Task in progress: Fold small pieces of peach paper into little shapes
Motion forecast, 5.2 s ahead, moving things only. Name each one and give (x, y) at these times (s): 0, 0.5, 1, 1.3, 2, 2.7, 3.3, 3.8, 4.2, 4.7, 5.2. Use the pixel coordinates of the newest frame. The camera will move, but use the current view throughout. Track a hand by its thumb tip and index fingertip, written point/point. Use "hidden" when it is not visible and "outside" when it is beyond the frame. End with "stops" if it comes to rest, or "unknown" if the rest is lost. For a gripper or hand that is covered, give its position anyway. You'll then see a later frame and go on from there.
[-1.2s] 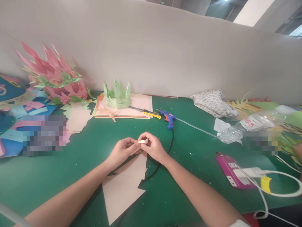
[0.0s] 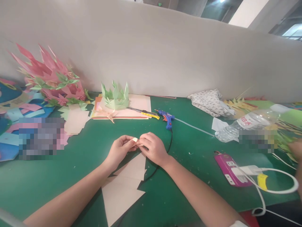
right hand: (139, 143)/(137, 145) (138, 146)/(137, 148) (141, 147)/(136, 147) (139, 147)/(136, 148) (138, 144)/(134, 140) (138, 145)/(134, 142) (137, 144)/(138, 144) stops

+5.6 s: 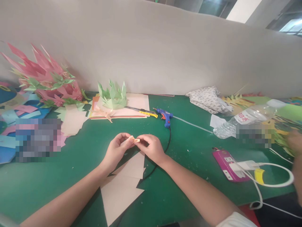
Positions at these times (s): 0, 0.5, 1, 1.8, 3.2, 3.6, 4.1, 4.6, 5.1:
left hand: (133, 139)/(131, 139) (133, 140)/(131, 141) (135, 141)/(134, 142) (135, 143)/(133, 141) (134, 142)/(131, 135) (135, 141)/(133, 138) (131, 138)/(127, 134) (131, 138)/(122, 135) (131, 140)/(133, 138)
right hand: (135, 143)/(136, 143) (136, 143)/(137, 144) (138, 143)/(140, 147) (138, 142)/(138, 147) (135, 143)/(138, 141) (136, 142)/(143, 141) (134, 142)/(135, 143) (133, 145)/(134, 149) (131, 147)/(135, 151)

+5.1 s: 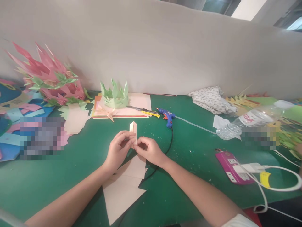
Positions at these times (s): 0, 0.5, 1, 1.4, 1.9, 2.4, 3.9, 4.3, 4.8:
small folded peach paper: (134, 134) (133, 134) (139, 136) (142, 135) (143, 137) (142, 138) (138, 143) stops
left hand: (134, 139)/(135, 137) (135, 140)/(135, 135) (139, 146)/(142, 139) (137, 142)/(135, 131) (138, 141)/(135, 137) (138, 141)/(136, 143) (136, 140)/(135, 144) (137, 141)/(135, 145) (137, 143)/(135, 146)
right hand: (134, 146)/(138, 151) (137, 151)/(138, 151) (139, 141)/(140, 143) (141, 137)/(141, 139) (140, 139)/(138, 141) (139, 140)/(139, 139) (138, 144)/(138, 143) (141, 144)/(138, 143) (138, 144)/(138, 144)

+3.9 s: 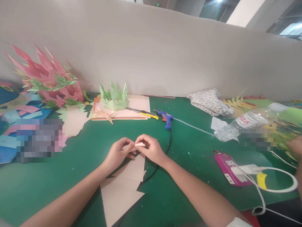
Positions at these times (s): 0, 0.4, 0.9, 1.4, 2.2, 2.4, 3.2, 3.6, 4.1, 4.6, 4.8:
left hand: (135, 142)/(134, 147) (135, 143)/(134, 147) (136, 145)/(133, 148) (136, 145)/(135, 149) (138, 148)/(136, 150) (136, 144)/(135, 146) (135, 142)/(132, 144) (132, 141)/(134, 141) (134, 145)/(134, 143) (135, 143)/(133, 143) (136, 143)/(134, 143)

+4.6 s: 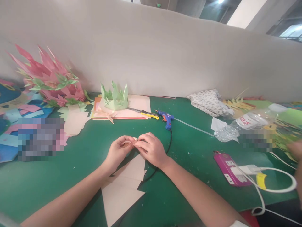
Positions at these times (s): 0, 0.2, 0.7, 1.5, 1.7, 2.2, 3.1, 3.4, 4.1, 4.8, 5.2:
left hand: (136, 143)/(134, 142) (136, 142)/(134, 142) (134, 142)/(132, 142) (132, 137)/(130, 136) (134, 140)/(133, 139) (136, 143)/(133, 142) (134, 142)/(135, 142) (134, 143)/(134, 141) (135, 141)/(135, 138) (136, 143)/(136, 141) (136, 142)/(136, 142)
right hand: (138, 145)/(135, 146) (137, 147)/(136, 147) (140, 144)/(137, 142) (137, 149)/(136, 139) (136, 147)/(138, 144) (137, 145)/(136, 144) (136, 145)/(136, 145) (136, 145)/(134, 145) (138, 142)/(137, 140) (138, 143)/(140, 143) (140, 140)/(140, 142)

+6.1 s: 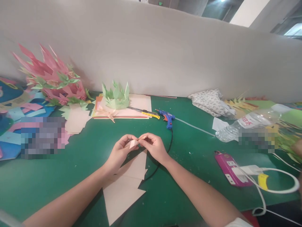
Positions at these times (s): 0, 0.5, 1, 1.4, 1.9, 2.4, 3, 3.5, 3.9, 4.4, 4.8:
left hand: (137, 142)/(137, 141) (139, 144)/(138, 142) (137, 144)/(136, 140) (137, 143)/(134, 140) (138, 141)/(135, 141) (139, 143)/(136, 142) (139, 144)/(139, 143) (138, 141)/(132, 129) (139, 142)/(135, 134) stops
right hand: (139, 140)/(140, 142) (138, 143)/(142, 145) (138, 141)/(140, 143) (138, 143)/(139, 144) (139, 142)/(139, 141) (140, 143)/(139, 143) (141, 141)/(142, 143) (140, 143)/(144, 138) stops

